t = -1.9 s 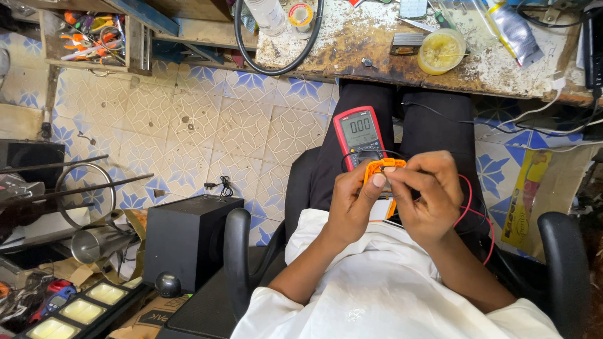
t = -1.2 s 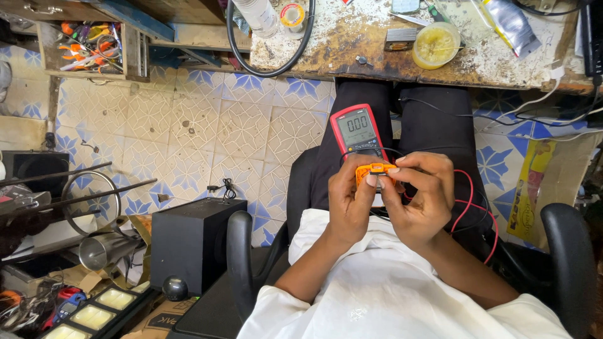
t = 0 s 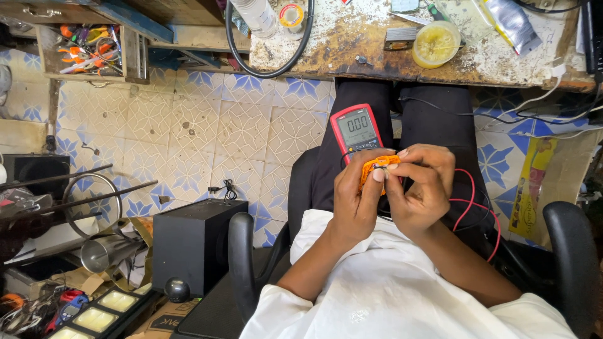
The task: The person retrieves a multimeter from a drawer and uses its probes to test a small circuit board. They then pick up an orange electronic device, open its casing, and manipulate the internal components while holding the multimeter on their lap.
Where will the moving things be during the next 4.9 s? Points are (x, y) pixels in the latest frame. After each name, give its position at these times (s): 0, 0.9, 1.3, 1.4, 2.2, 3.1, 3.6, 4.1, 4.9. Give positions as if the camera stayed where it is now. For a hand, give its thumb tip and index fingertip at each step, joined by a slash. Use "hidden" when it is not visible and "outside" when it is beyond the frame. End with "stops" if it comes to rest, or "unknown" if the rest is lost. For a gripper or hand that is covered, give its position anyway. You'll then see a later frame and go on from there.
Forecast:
orange phone with open casing: (379, 174) (378, 170) (384, 172) (385, 173) (381, 169) (381, 163) (380, 158) stops
left hand: (376, 171)/(390, 156) (373, 162)/(386, 152) (377, 170)/(389, 160) (378, 171)/(391, 161) (379, 163)/(388, 158) (377, 141)/(390, 131) (369, 139)/(379, 120) (367, 150)/(382, 115) (364, 150)/(372, 110)
right hand: (385, 165)/(392, 167) (386, 162)/(392, 151) (388, 168)/(387, 152) (390, 169)/(389, 153) (387, 163)/(386, 152) (389, 145)/(388, 129) (386, 134)/(383, 121) (388, 132)/(387, 118) (392, 136)/(393, 120)

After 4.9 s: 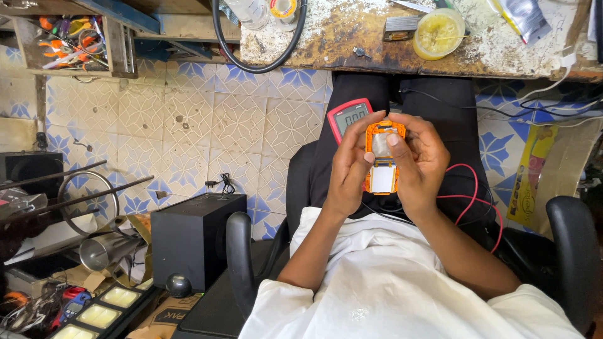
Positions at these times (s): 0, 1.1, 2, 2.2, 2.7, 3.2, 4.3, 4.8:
orange phone with open casing: (383, 157) (379, 166) (376, 171) stops
left hand: (363, 152)/(371, 109) (370, 171)/(370, 115) (363, 167)/(379, 121) (363, 171)/(380, 127) (363, 168)/(381, 126) (364, 171)/(383, 130) stops
right hand: (393, 137)/(394, 119) (384, 154)/(389, 152) (384, 158)/(385, 157) stops

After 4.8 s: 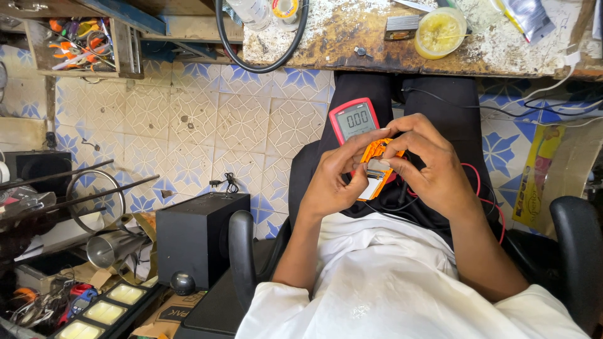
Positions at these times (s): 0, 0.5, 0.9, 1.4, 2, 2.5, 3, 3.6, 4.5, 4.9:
left hand: (367, 169)/(386, 131) (365, 169)/(385, 133) (367, 165)/(378, 125) (369, 167)/(377, 129) (364, 171)/(379, 130) (365, 173)/(377, 128) (363, 177)/(374, 132) (363, 179)/(376, 131) (361, 183)/(375, 134) (365, 168)/(378, 133)
right hand: (387, 157)/(386, 156) (386, 159)/(384, 158) (387, 156)/(386, 155) (389, 156)/(387, 157) (385, 156)/(385, 146) (376, 164)/(380, 173) (374, 169)/(377, 175) (372, 168)/(384, 180) (376, 177)/(372, 180) (377, 175)/(370, 176)

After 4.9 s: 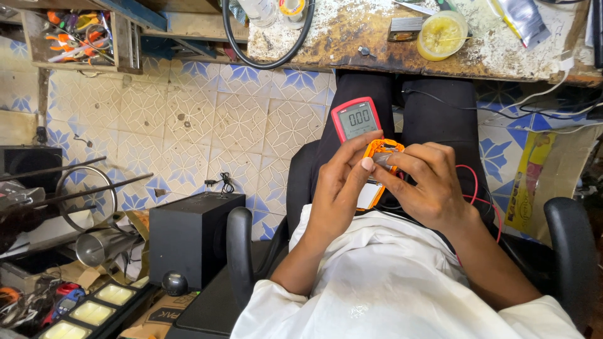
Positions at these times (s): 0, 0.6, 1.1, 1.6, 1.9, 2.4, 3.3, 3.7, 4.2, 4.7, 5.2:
left hand: (368, 161)/(381, 128) (374, 164)/(380, 136) (377, 177)/(382, 134) (381, 178)/(383, 133) (380, 177)/(382, 132) (378, 180)/(380, 131) (380, 180)/(383, 135) (382, 176)/(386, 134) (384, 173)/(385, 138) (385, 174)/(390, 151) (379, 174)/(385, 155)
right hand: (379, 170)/(372, 171) (386, 165)/(380, 167) (391, 163)/(388, 163) (391, 168)/(384, 171) (394, 166)/(389, 167) (393, 165)/(390, 165) (396, 167)/(393, 170) (395, 165)/(388, 170) (393, 168)/(387, 174) (390, 170)/(386, 176) (388, 168)/(384, 172)

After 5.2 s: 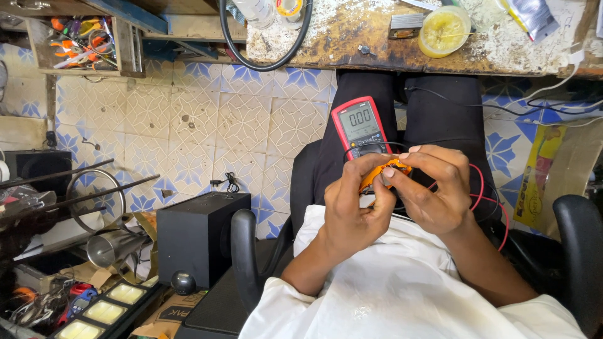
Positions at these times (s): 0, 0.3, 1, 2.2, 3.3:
left hand: (380, 177)/(385, 158) (382, 174)/(389, 156) (368, 178)/(372, 151) (376, 179)/(378, 151) (367, 187)/(374, 124)

